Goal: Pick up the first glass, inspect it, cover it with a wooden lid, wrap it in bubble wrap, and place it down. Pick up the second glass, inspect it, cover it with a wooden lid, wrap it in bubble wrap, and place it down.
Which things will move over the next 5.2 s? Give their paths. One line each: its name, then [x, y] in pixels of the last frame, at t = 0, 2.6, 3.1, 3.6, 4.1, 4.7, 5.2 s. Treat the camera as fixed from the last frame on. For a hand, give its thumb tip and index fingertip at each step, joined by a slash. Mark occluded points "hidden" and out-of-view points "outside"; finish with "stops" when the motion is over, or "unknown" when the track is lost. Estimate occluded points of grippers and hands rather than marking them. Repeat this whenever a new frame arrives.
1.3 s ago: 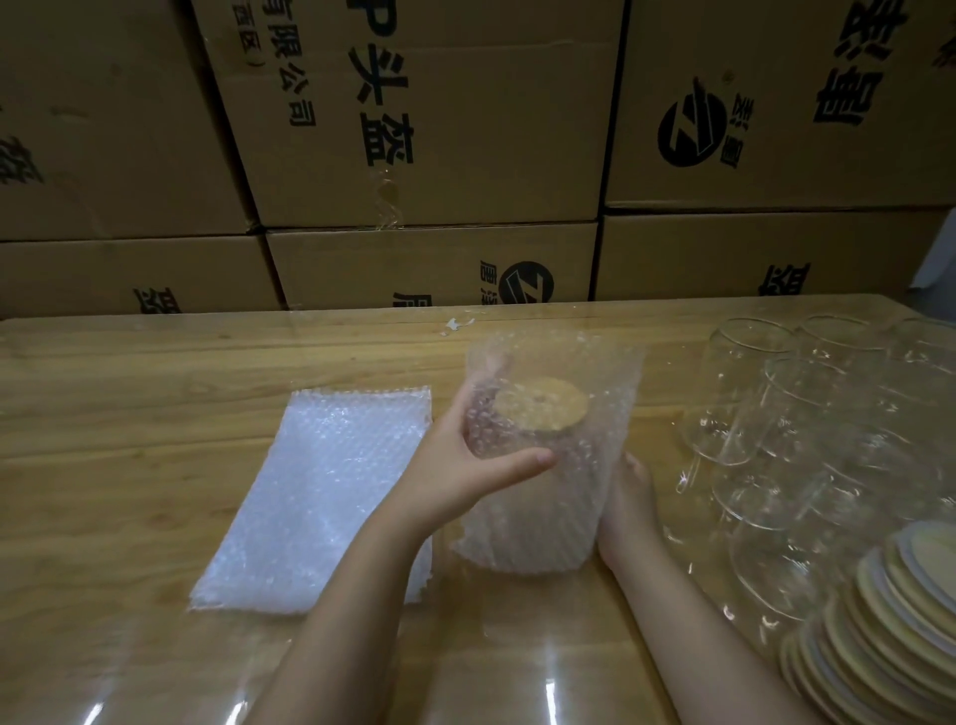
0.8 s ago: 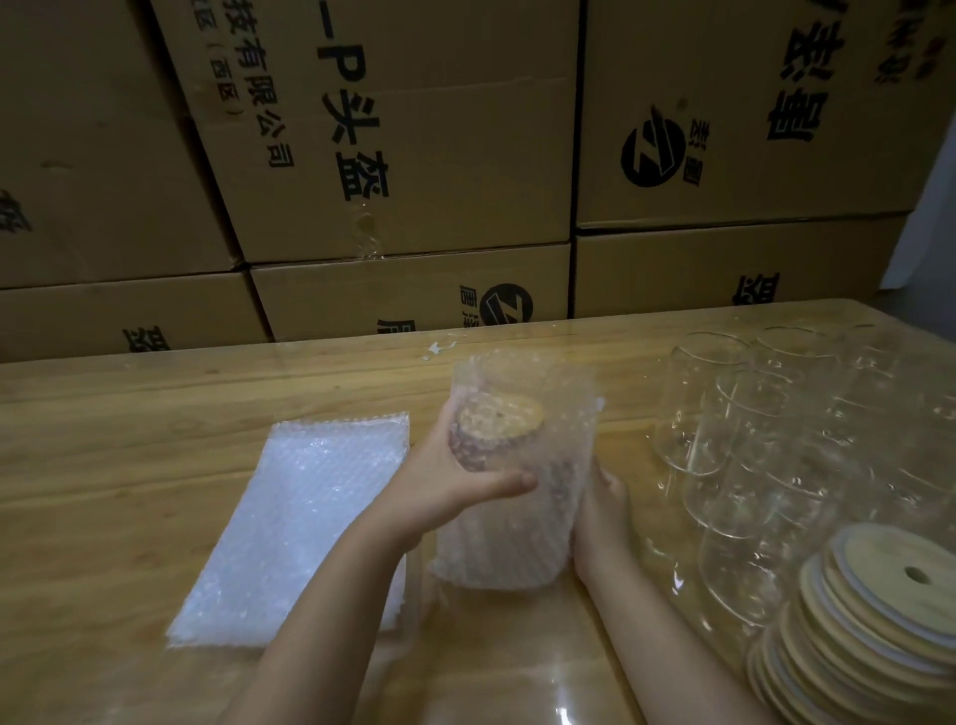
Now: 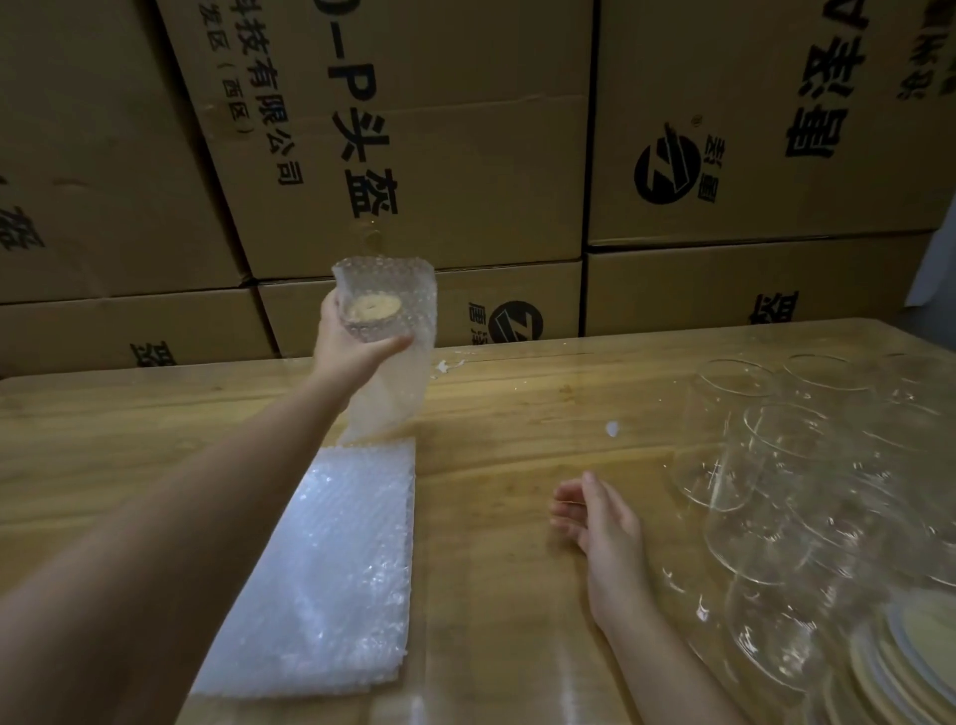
bubble-wrapped glass with wooden lid: [384, 347] [360, 387] stops
clear drinking glass: [801, 595] [539, 416] [545, 457] [530, 445] [497, 457] [499, 482] [480, 463]
left hand: [415, 335]/[349, 286] [550, 430]/[470, 384] [487, 452]/[489, 428] [481, 482]/[498, 480] [466, 483]/[421, 465] [467, 488]/[412, 455] [424, 482]/[405, 477]
right hand: [583, 475]/[560, 491] [549, 501]/[535, 512] [515, 523]/[545, 464] [503, 524]/[535, 460] [575, 469]/[567, 451] [561, 474]/[561, 438] [550, 475]/[537, 449]

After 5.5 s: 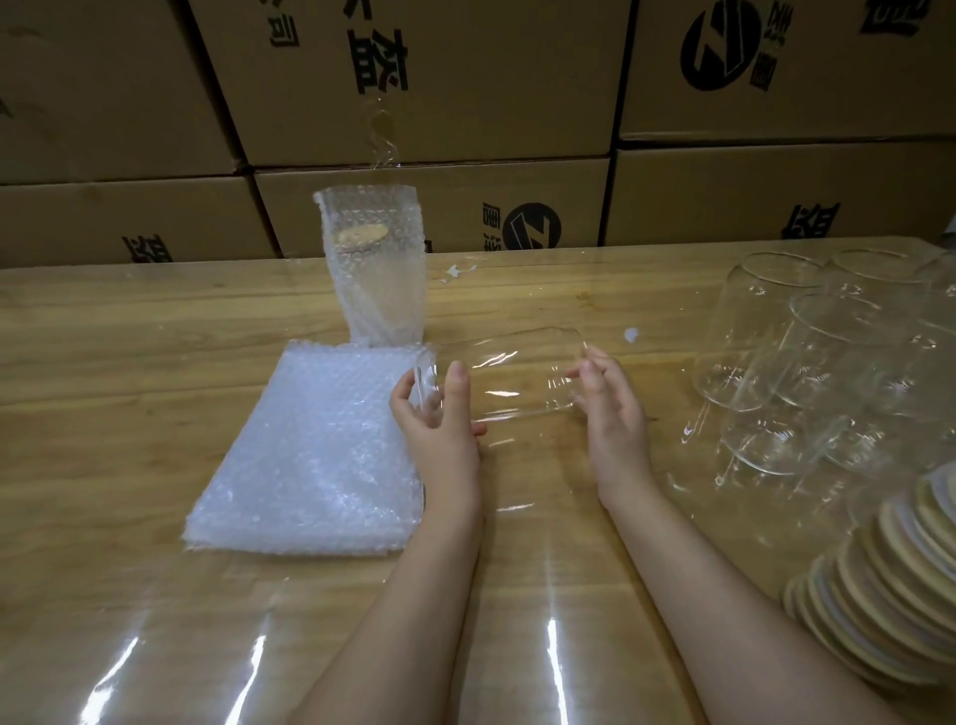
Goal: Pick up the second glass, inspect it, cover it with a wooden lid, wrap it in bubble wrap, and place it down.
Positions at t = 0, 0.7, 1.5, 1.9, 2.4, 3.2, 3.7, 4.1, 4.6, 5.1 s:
clear drinking glass: [500, 375] [497, 356] [530, 388] [544, 377] [537, 385] [535, 388] [576, 394] [561, 357] [526, 357] [489, 369]
left hand: [457, 364]/[422, 366] [439, 363]/[421, 372] [487, 369]/[444, 340] [488, 370]/[460, 338] [471, 375]/[454, 343] [475, 378]/[455, 338] [545, 385]/[528, 365] [518, 384]/[521, 363] [566, 373]/[560, 326] [534, 366]/[445, 315]
right hand: [582, 363]/[559, 370] [580, 359]/[564, 335] [620, 356]/[587, 346] [640, 361]/[620, 338] [632, 359]/[609, 342] [633, 360]/[604, 342] [672, 357]/[649, 344] [590, 343]/[578, 332] [536, 366]/[523, 340] [531, 368]/[526, 333]

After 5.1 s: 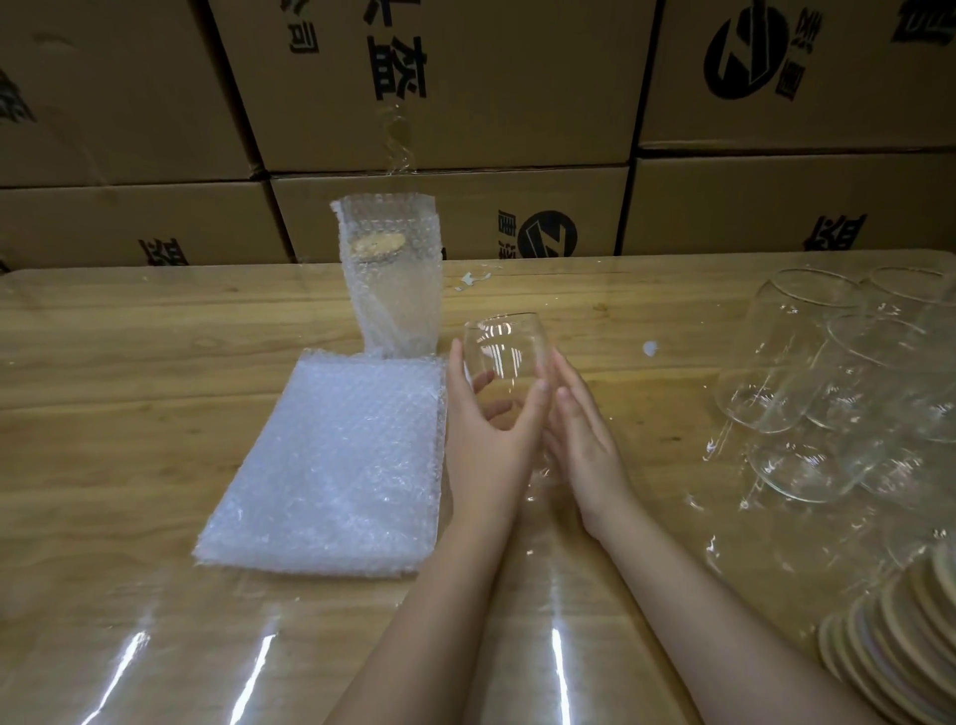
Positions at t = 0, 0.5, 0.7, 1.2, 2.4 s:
clear drinking glass: [508, 386] [587, 386] [573, 375] [551, 402] [552, 384]
left hand: [556, 384]/[463, 329] [614, 420]/[532, 335] [600, 410]/[500, 327] [568, 393]/[540, 362] [570, 372]/[520, 300]
right hand: [551, 385]/[546, 349] [572, 376]/[523, 388] [568, 382]/[522, 398] [597, 376]/[539, 367] [615, 378]/[576, 381]

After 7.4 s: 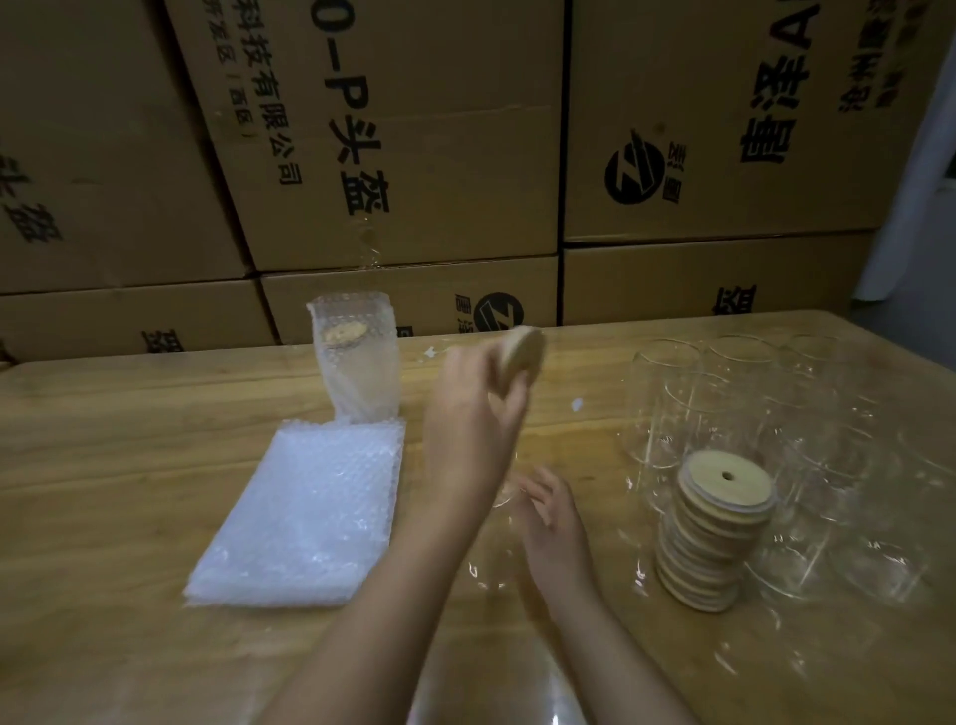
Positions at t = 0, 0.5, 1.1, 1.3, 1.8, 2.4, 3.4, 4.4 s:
clear drinking glass: [496, 456] [496, 456] [497, 444] [489, 442] [480, 445] [473, 449] stops
round wooden lid with hole: [520, 359] [469, 379] [501, 392] [490, 389] [473, 385] stops
bubble wrap bag: [309, 511] [309, 511] [309, 511] [309, 511] [309, 511] [302, 510] [361, 388] [410, 374]
left hand: [527, 377]/[513, 352] [463, 372]/[452, 346] [525, 399]/[493, 353] [531, 406]/[488, 355] [501, 398]/[470, 366] [393, 485]/[357, 475] [288, 353]/[338, 369] [395, 373]/[420, 383]
right hand: [509, 487]/[523, 465] [510, 490]/[523, 464] [522, 504]/[528, 471] [515, 504]/[521, 469] [512, 499]/[522, 465] [508, 502]/[519, 470] [432, 383]/[453, 321] [419, 382]/[439, 396]

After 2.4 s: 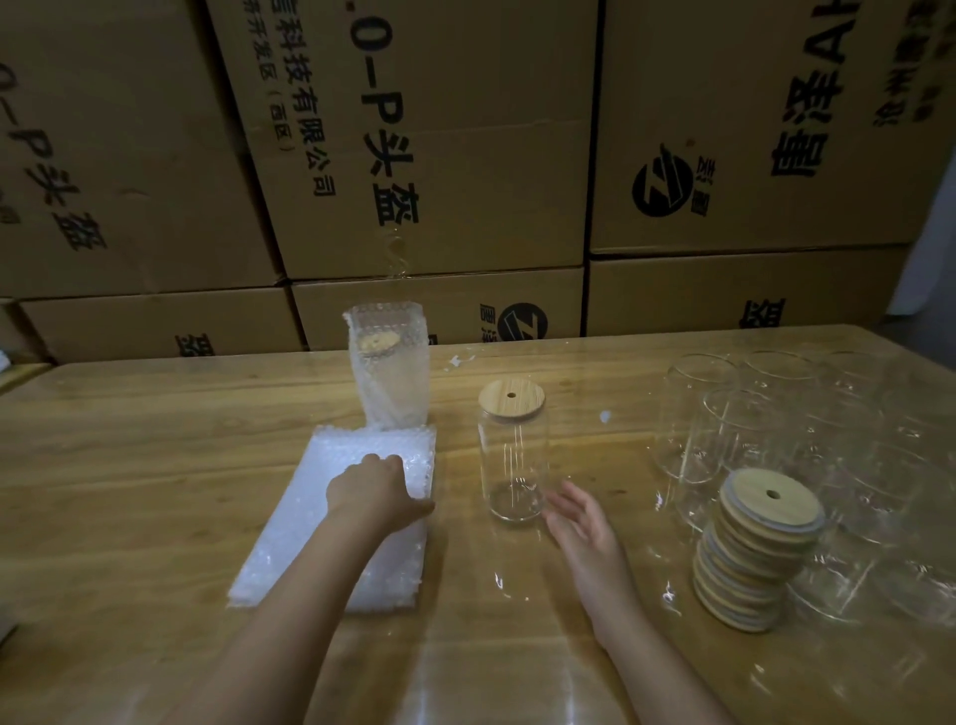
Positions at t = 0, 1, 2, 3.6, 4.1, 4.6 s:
bubble wrap bag: [341, 516] [422, 401] [464, 387] [422, 364] [461, 404] [447, 397]
left hand: [427, 493]/[391, 482] [346, 365]/[396, 381] [441, 384]/[464, 395] [559, 389]/[544, 422] [434, 351]/[424, 352] [434, 368]/[433, 370]
right hand: [543, 514]/[553, 482] [487, 397]/[503, 336] [467, 394]/[486, 408] unknown

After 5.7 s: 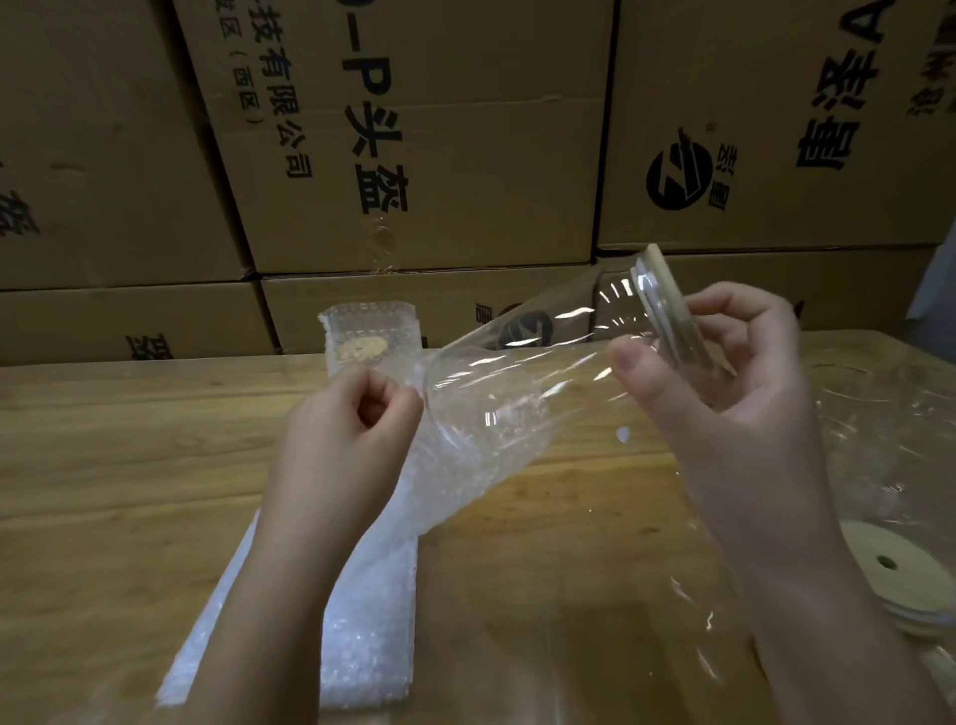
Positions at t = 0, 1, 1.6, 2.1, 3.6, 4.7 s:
clear drinking glass: [545, 359] [508, 500] [497, 514] [492, 510] [509, 514] [518, 515]
round wooden lid with hole: [672, 311] [520, 425] [500, 437] [495, 441] [510, 441] [522, 445]
bubble wrap bag: [456, 456] [496, 522] [493, 521] [491, 505] [507, 498] [521, 498]
left hand: [406, 387]/[403, 416] [471, 397]/[471, 431] [523, 470]/[506, 464] [479, 460]/[469, 463] [426, 431]/[427, 431] [455, 431]/[435, 393]
right hand: [625, 350]/[682, 291] [492, 503]/[514, 431] [490, 471]/[501, 425] [565, 388]/[529, 411] [604, 401]/[594, 403] [593, 401]/[596, 371]

